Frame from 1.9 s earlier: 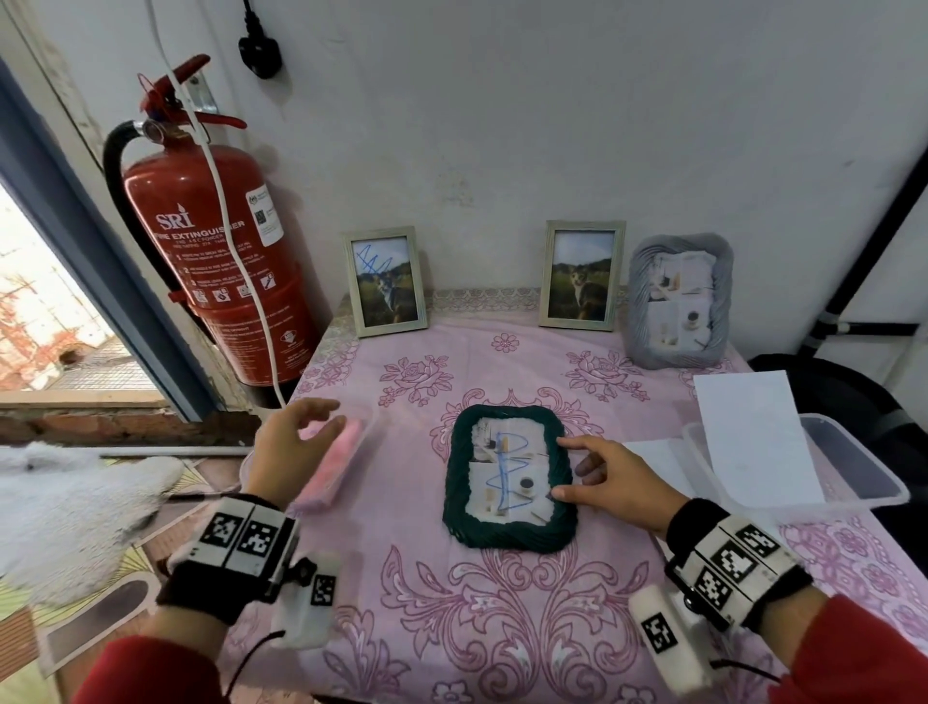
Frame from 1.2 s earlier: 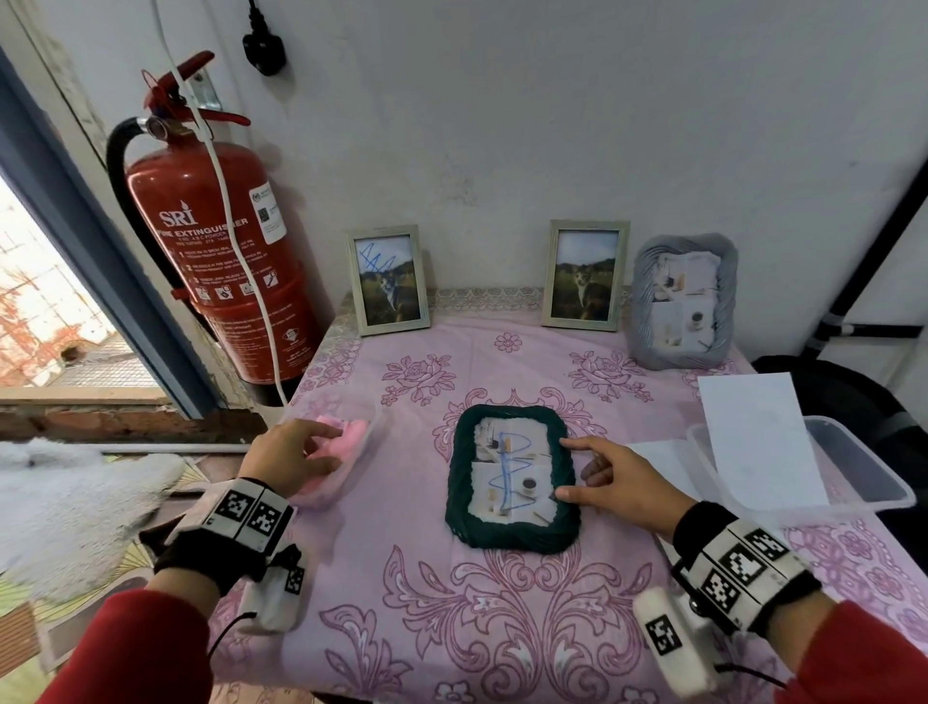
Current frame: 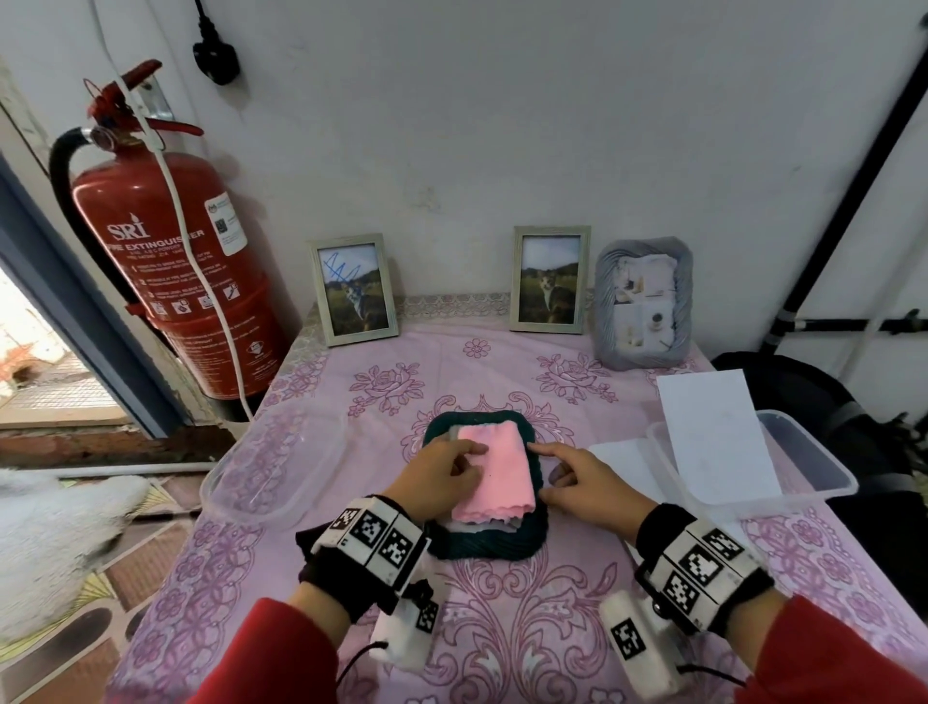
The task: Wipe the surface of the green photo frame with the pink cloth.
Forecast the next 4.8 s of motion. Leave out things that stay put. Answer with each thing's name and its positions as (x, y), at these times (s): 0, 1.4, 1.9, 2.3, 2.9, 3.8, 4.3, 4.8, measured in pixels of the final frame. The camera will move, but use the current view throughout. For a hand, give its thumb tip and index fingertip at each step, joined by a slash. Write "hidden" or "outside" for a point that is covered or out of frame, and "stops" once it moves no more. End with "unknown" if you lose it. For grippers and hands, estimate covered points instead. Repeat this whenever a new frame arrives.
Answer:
pink cloth: (494, 472) (487, 440) (490, 481) (477, 498) (479, 514) (511, 489) (503, 492) (467, 516)
green woven photo frame: (486, 528) (439, 440) (428, 441) (424, 445) (423, 455) (423, 455) (418, 453) (414, 450)
left hand: (475, 465)/(486, 448) (464, 537)/(456, 436) stops
right hand: (538, 489)/(526, 442) (493, 447)/(492, 447) (497, 489)/(486, 485) (488, 511)/(473, 510) (489, 519)/(474, 520) (520, 499)/(507, 495) (515, 500)/(509, 501) (476, 525)/(461, 522)

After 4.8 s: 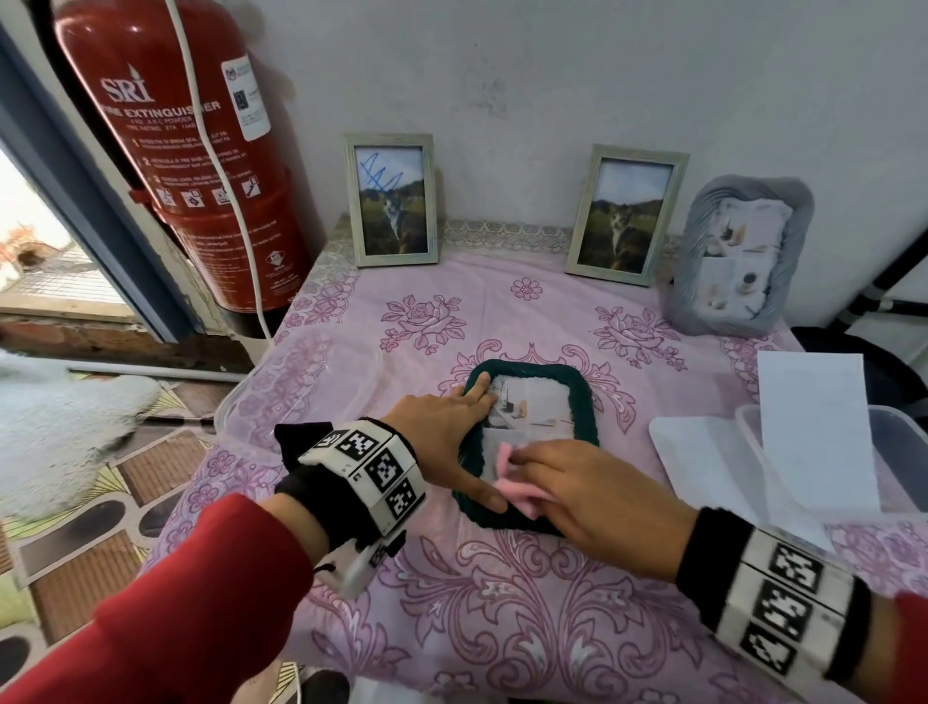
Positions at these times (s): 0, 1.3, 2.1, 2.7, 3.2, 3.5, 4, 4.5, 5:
pink cloth: (515, 482) (549, 451) (527, 489) (519, 482) (526, 406) (513, 482) (535, 422) (558, 451) (582, 470)
green woven photo frame: (528, 437) (535, 449) (521, 437) (531, 442) (528, 448) (531, 437) (537, 462) (565, 508) (599, 552)
left hand: (504, 506)/(503, 385) (499, 508)/(500, 382) (500, 506)/(501, 381) (500, 507)/(501, 381) (500, 507)/(501, 381) (501, 505)/(500, 378) (501, 507)/(501, 384) (503, 505)/(499, 384) (514, 408)/(507, 387)
right hand: (527, 495)/(506, 487) (560, 466)/(546, 460) (556, 511)/(532, 507) (541, 500)/(523, 499) (540, 410)/(526, 403) (535, 499)/(500, 478) (539, 431)/(523, 408) (540, 427)/(535, 407) (553, 428)/(562, 399)

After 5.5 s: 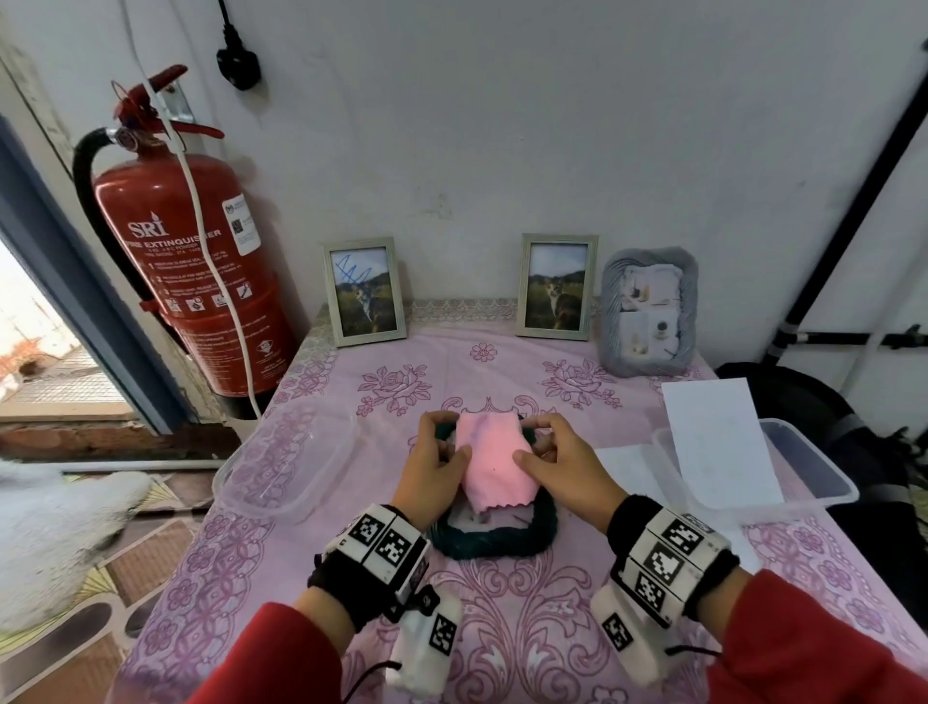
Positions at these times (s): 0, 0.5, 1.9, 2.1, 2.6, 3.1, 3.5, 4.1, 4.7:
pink cloth: (493, 457) (489, 445) (306, 458) (304, 461) stops
green woven photo frame: (493, 520) (493, 520) (493, 520) (493, 520) (493, 520) (479, 503) (486, 493) (479, 402) (459, 279)
left hand: (465, 445)/(459, 417) (479, 439)/(479, 415) (295, 462)/(310, 421) (322, 457)/(331, 429) (337, 462)/(328, 436) (412, 430)/(404, 404) (454, 462)/(426, 440) (451, 384)/(432, 342) (419, 271)/(413, 243)
right hand: (514, 449)/(519, 425) (510, 439)/(513, 402) (527, 483)/(526, 450) (526, 484)/(525, 450) (527, 485)/(525, 451) (523, 478)/(541, 439) (526, 474)/(523, 449) (527, 413)/(528, 374) (501, 318)/(510, 284)

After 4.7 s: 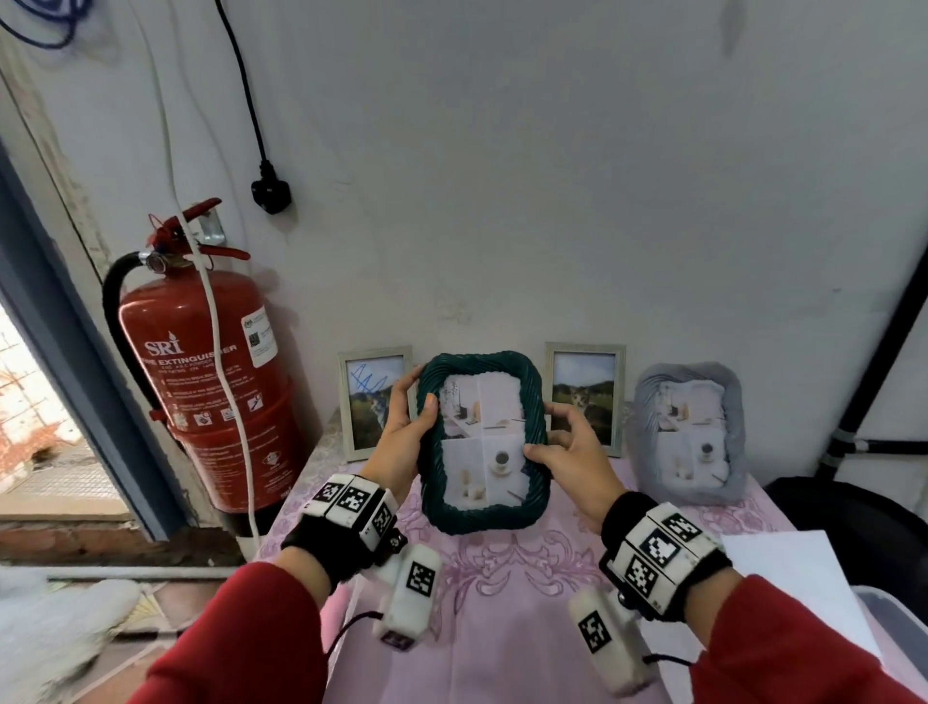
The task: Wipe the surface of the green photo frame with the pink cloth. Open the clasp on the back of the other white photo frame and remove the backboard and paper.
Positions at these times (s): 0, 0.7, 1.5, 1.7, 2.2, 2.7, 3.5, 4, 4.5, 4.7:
green woven photo frame: (483, 441) (476, 399) (477, 418) (477, 418) (477, 418) (471, 425) stops
white wooden photo frame with blue scribble: (374, 402) (374, 402) (374, 402) (374, 402) (374, 402) (374, 402) (380, 403) (374, 391) (365, 339) (390, 359)
left hand: (437, 398)/(431, 367) (444, 371)/(440, 348) (442, 392)/(437, 367) (442, 395)/(437, 368) (442, 403)/(431, 369) (383, 376)/(383, 362) (346, 379)/(338, 363) (338, 375)/(332, 364) (308, 315)/(308, 298) (324, 329)/(325, 310)
right hand: (526, 449)/(536, 409) (505, 405)/(516, 382) (507, 423)/(520, 399) (508, 424)/(522, 400) (511, 430)/(529, 402) (481, 360)/(468, 345) (402, 350)/(401, 337) (395, 342)/(396, 329) (401, 270)/(405, 268) (420, 309)/(414, 290)

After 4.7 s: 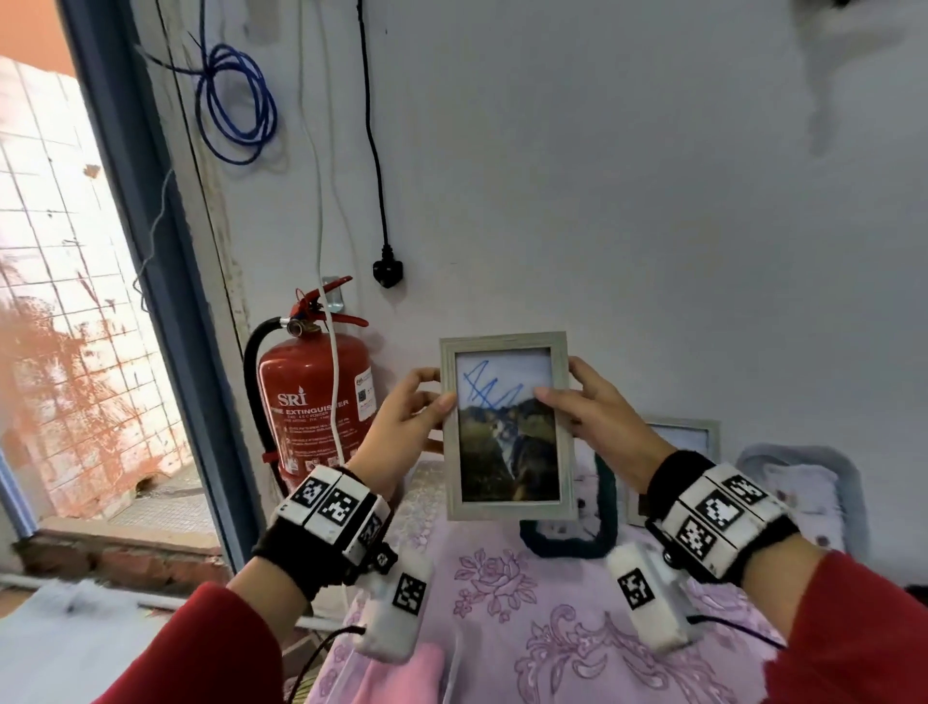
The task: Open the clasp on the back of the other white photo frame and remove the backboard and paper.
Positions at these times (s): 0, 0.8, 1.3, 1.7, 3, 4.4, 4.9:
white wooden photo frame with blue scribble: (508, 425) (666, 663) (711, 697) (685, 681) outside stops
brown frame backboard with stand: hidden hidden hidden (725, 703) outside stops
left hand: (452, 395)/(451, 378) (595, 604)/(587, 556) outside/(746, 649) outside/(686, 637) outside outside outside
right hand: (539, 382)/(532, 364) (737, 602)/(709, 578) (800, 647)/(740, 612) (739, 694)/(724, 633) outside outside outside

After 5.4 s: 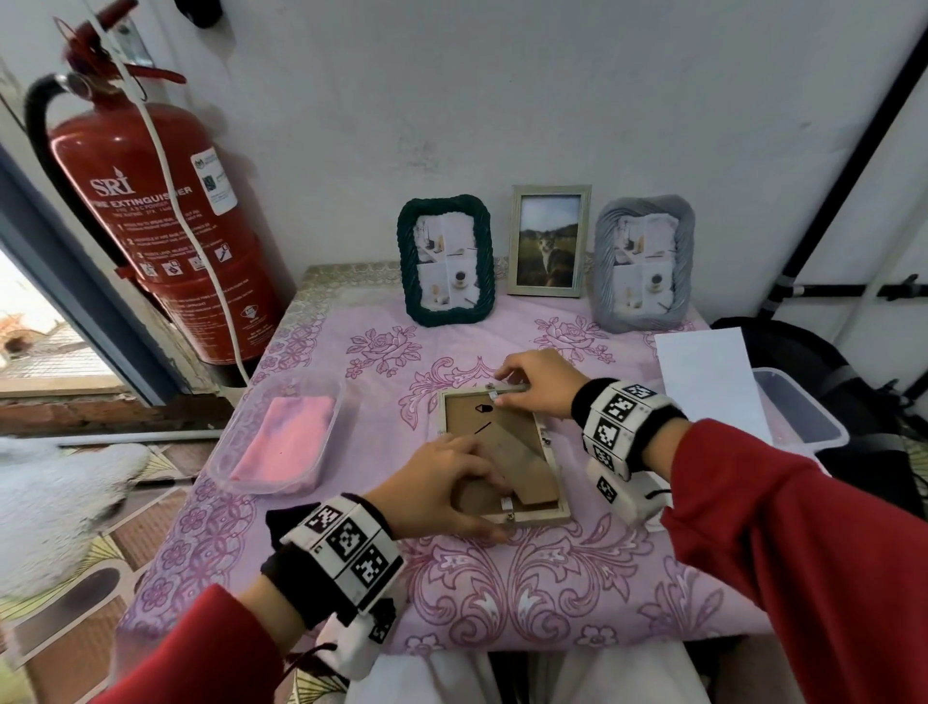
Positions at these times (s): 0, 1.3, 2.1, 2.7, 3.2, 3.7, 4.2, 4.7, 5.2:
white wooden photo frame with blue scribble: (505, 453) (499, 457) (497, 458) (509, 461) (515, 519) (509, 457) (529, 455) stops
brown frame backboard with stand: (508, 453) (500, 456) (498, 456) (500, 457) (502, 448) (418, 440) (406, 450) (415, 456) (395, 417)
left hand: (504, 539)/(510, 492) (492, 539)/(483, 513) (459, 467)/(462, 437) (468, 461)/(459, 419) (465, 449)/(453, 404) (380, 436)/(381, 405) (370, 447)/(365, 420) (426, 445)/(422, 411) (497, 438)/(477, 396)
right hand: (494, 400)/(499, 377) (503, 394)/(496, 387) (524, 398)/(509, 378) (494, 473)/(501, 416) (507, 440)/(506, 419) (550, 450)/(547, 412) (571, 448)/(563, 415) stops

